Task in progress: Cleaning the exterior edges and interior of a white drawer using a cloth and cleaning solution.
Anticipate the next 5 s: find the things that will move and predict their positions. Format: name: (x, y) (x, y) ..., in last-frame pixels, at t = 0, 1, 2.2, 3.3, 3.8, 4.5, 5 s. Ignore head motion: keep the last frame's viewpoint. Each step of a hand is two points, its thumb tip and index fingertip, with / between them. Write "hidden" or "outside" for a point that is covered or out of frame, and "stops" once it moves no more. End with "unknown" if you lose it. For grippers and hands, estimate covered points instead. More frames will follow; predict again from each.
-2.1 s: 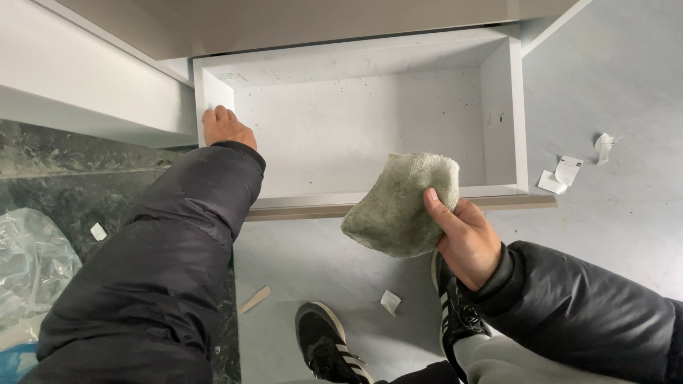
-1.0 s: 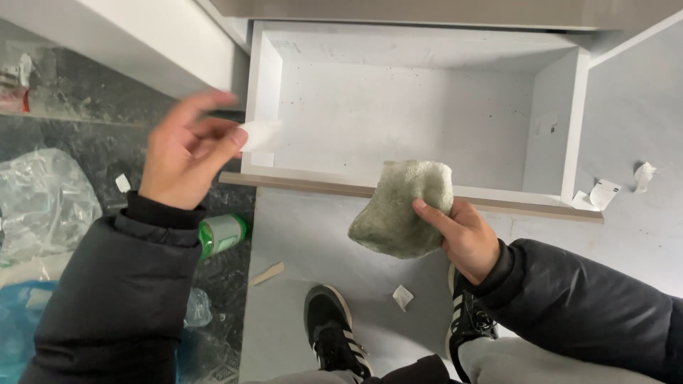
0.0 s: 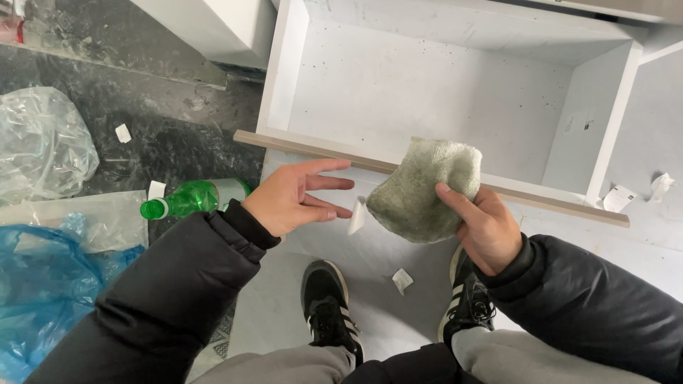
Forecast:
green cleaning cloth: (425, 192) (426, 193) (425, 191) (427, 187) (428, 188) (502, 222) (602, 261)
white sticker label: (356, 217) (315, 198) (304, 227) (255, 227) (280, 240) (286, 229) (286, 229)
left hand: (332, 220)/(349, 166) (299, 230)/(319, 191) (300, 227)/(291, 219) (269, 239)/(255, 223) (265, 239)/(258, 238) (442, 163)/(468, 134) (589, 102)/(583, 113)
right hand: (442, 177)/(426, 179) (443, 178)/(426, 182) (441, 180)/(426, 178) (443, 177)/(430, 177) (445, 177)/(430, 179) (534, 201)/(524, 211) (651, 265)/(628, 250)

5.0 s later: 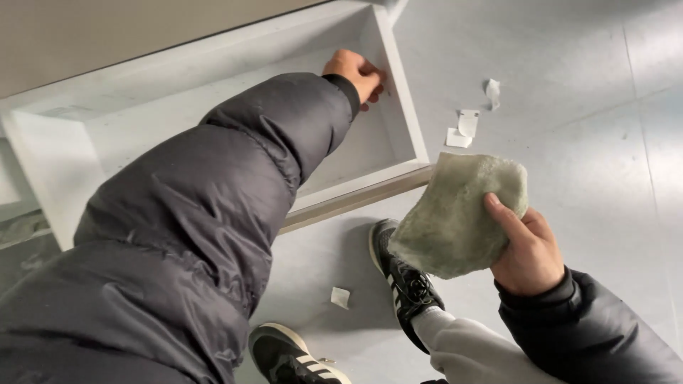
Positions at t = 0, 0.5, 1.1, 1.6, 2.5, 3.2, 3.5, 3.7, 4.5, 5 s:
green cleaning cloth: (461, 213) (443, 178) (439, 178) (441, 175) (443, 177) (444, 173) (433, 183) (366, 220) (331, 248) (295, 52)
white sticker label with black mark: hidden hidden hidden hidden hidden (335, 112) (237, 231) (191, 324) (194, 334) hidden
left hand: (381, 74)/(384, 84) (388, 73)/(384, 79) (383, 70)/(382, 82) (379, 84)/(371, 89) (376, 100)/(360, 102) (306, 102)/(297, 102) (176, 248)/(183, 270) (180, 349)/(180, 345) (204, 331)/(187, 338) (178, 283)/(146, 265)
right hand: (493, 199)/(475, 190) (450, 188)/(446, 181) (441, 174)/(439, 170) (443, 172)/(450, 187) (446, 176)/(452, 188) (444, 174)/(446, 175) (436, 182)/(443, 161) (370, 223)/(380, 205) (341, 244)/(337, 225) (327, 47)/(309, 8)

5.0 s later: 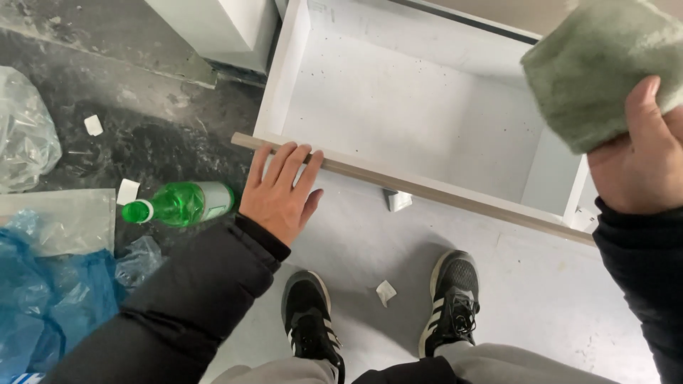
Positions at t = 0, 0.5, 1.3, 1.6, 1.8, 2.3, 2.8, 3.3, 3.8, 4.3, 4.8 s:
green cleaning cloth: (600, 69) (580, 143) (559, 221) (365, 160) (229, 110) (403, 162) (310, 36) (251, 52) (281, 18) (279, 10) (485, 104)
left hand: (320, 184)/(318, 153) (326, 183)/(323, 155) (318, 163)/(326, 165) (319, 174)/(326, 164) (272, 176)/(248, 154) (255, 146)/(212, 130) (231, 137)/(216, 119) (268, 135)/(213, 114) (259, 134)/(212, 110) (260, 134)/(220, 109) (263, 138)/(232, 110)

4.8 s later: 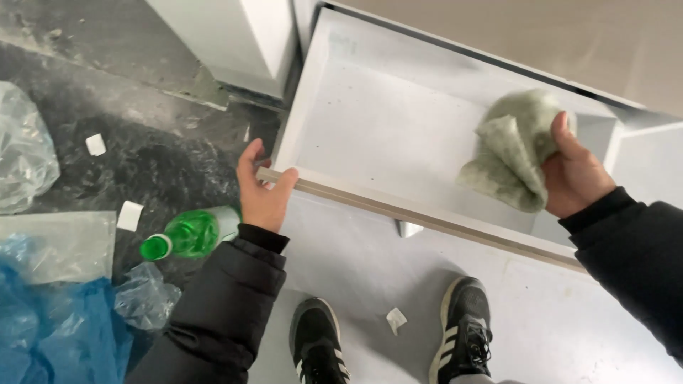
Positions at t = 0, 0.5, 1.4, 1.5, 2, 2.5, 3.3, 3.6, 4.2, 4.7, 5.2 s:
green cleaning cloth: (515, 147) (632, 152) (356, 31) (429, 43) (467, 59) (413, 44) (290, 90) (303, 83) (332, 36) (588, 114) (634, 161)
left hand: (290, 171)/(259, 142) (290, 167)/(267, 143) (287, 169)/(271, 147) (287, 169)/(273, 147) (289, 168)/(273, 147) (292, 171)/(277, 147) (293, 172)/(265, 146) (289, 170)/(270, 148) (290, 171)/(259, 142) (283, 171)/(250, 142) (281, 170)/(251, 142)
right hand: (557, 114)/(514, 118) outside (364, 75)/(360, 17) (410, 78)/(412, 34) (471, 84)/(445, 57) (430, 64)/(395, 38) (320, 115)/(287, 107) (317, 113)/(286, 105) (373, 49)/(351, 31) (607, 132)/(609, 113) (671, 182)/(666, 166)

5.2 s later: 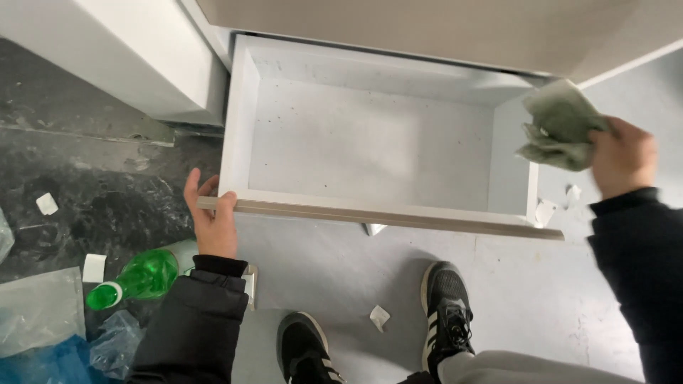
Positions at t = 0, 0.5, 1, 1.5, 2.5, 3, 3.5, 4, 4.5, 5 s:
green cleaning cloth: (559, 126) (546, 124) (538, 119) (533, 97) (551, 203) (321, 201) (481, 220) (269, 202) (382, 206) (213, 184)
left hand: (227, 197)/(195, 175) (226, 198)/(197, 173) (227, 199)/(200, 174) (224, 200)/(199, 176) (233, 194)/(191, 165) (260, 243)/(235, 206) (260, 234)/(242, 211) (262, 260)/(252, 248) (246, 261)/(236, 221) (254, 297)/(235, 262)
right hand: (593, 139)/(587, 125) (550, 167)/(544, 148) (528, 155)/(535, 115) (531, 125)/(538, 92) (573, 214)/(549, 200) (343, 222)/(320, 219) (504, 242)/(472, 226) (294, 227)/(261, 211) (409, 235)/(381, 222) (228, 214)/(197, 202)

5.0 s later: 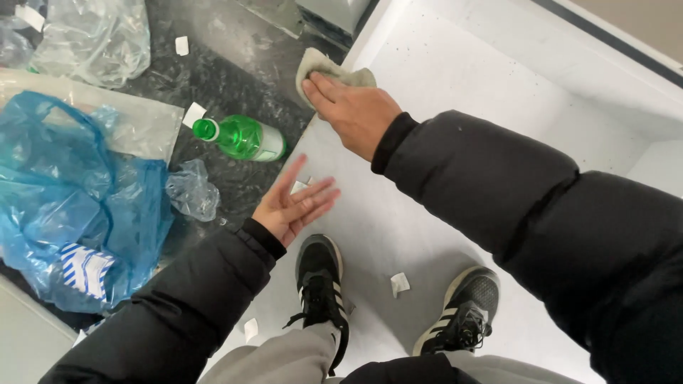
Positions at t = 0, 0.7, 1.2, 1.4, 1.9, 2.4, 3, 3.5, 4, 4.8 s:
green cleaning cloth: (326, 77) (465, 220) (418, 211) (471, 178) (537, 143) (517, 95) (417, 73) (401, 83) (481, 129) (537, 187)
left hand: (309, 197)/(306, 161) (473, 210)/(468, 139) (425, 170)/(423, 162) (448, 209)/(446, 191) (397, 198)/(395, 189) (365, 173)/(347, 126) (362, 158)/(387, 118) (357, 160)/(383, 116) (356, 158)/(382, 119) (357, 153)/(383, 118)
right hand: (324, 112)/(305, 86) (502, 191)/(461, 180) (475, 197)/(442, 189) (609, 172)/(515, 146) (603, 110)/(551, 103) (536, 58)/(526, 69) (392, 98)/(377, 80) (392, 101)/(370, 92) (481, 109)/(458, 99) (527, 190)/(511, 206)

